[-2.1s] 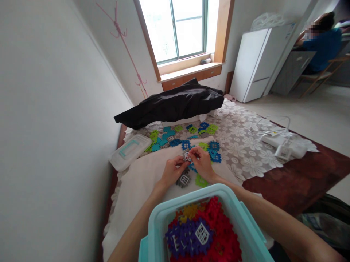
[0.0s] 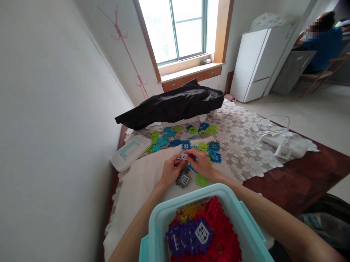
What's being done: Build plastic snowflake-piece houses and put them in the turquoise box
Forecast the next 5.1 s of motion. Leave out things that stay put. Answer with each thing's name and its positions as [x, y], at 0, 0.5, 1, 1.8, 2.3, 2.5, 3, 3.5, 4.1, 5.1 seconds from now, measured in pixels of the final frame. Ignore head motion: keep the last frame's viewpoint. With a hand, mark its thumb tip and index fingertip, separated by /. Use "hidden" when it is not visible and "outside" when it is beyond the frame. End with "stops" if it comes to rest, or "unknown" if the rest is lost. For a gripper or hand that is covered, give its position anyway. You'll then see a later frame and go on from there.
grey snowflake piece with white window: [184, 156] [183, 156] [186, 157] [184, 154] [185, 155] [186, 156] [231, 237] stops
stack of grey snowflake pieces with white windows: [184, 178] [184, 178] [184, 178] [184, 178] [184, 178] [184, 178] [184, 178] [185, 181] [190, 164] [216, 232]
left hand: [186, 162]/[185, 159] [186, 161]/[186, 160] [188, 163]/[187, 162] [185, 160]/[185, 159] [184, 160]/[184, 156] [174, 153]/[179, 154] [177, 154]/[180, 157] [175, 153]/[177, 154] [176, 153]/[178, 154] [179, 156]/[181, 156]
right hand: [187, 157]/[183, 155] [187, 157]/[184, 154] [189, 158]/[187, 156] [191, 158]/[190, 156] [188, 153]/[188, 153] [190, 153]/[191, 155] [184, 162]/[183, 164] [183, 186]/[180, 177] [184, 157]/[185, 160] [198, 142]/[195, 147]

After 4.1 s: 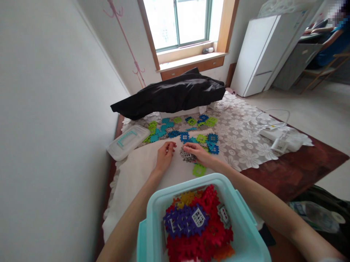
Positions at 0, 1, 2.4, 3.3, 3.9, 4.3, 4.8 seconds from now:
stack of grey snowflake pieces with white windows: [188, 154] [211, 218] stops
grey snowflake piece with white window: hidden [169, 131] [169, 131] [165, 133] [163, 135] [164, 136] [190, 186]
left hand: [174, 144]/[176, 145] [177, 147]/[179, 147] [173, 147]/[174, 144] [167, 136]/[167, 131] [164, 137]/[167, 132] [165, 139]/[170, 134] [182, 192]/[192, 192]
right hand: [183, 148]/[183, 151] [197, 133]/[194, 138] [206, 144]/[205, 134] [206, 138]/[201, 137] [202, 135]/[199, 129] [193, 139]/[190, 136] [198, 137]/[199, 133]

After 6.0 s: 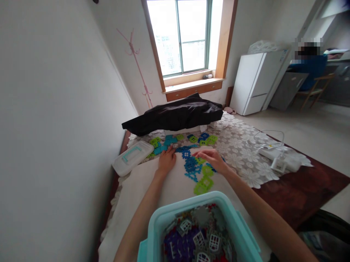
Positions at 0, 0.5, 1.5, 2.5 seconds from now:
left hand: [174, 155]/[176, 150] [172, 152]/[175, 147] [177, 157]/[179, 157] [163, 157]/[155, 155]
right hand: [200, 156]/[196, 160] [196, 158]/[196, 150] [198, 157]/[197, 152] [203, 153]/[197, 153]

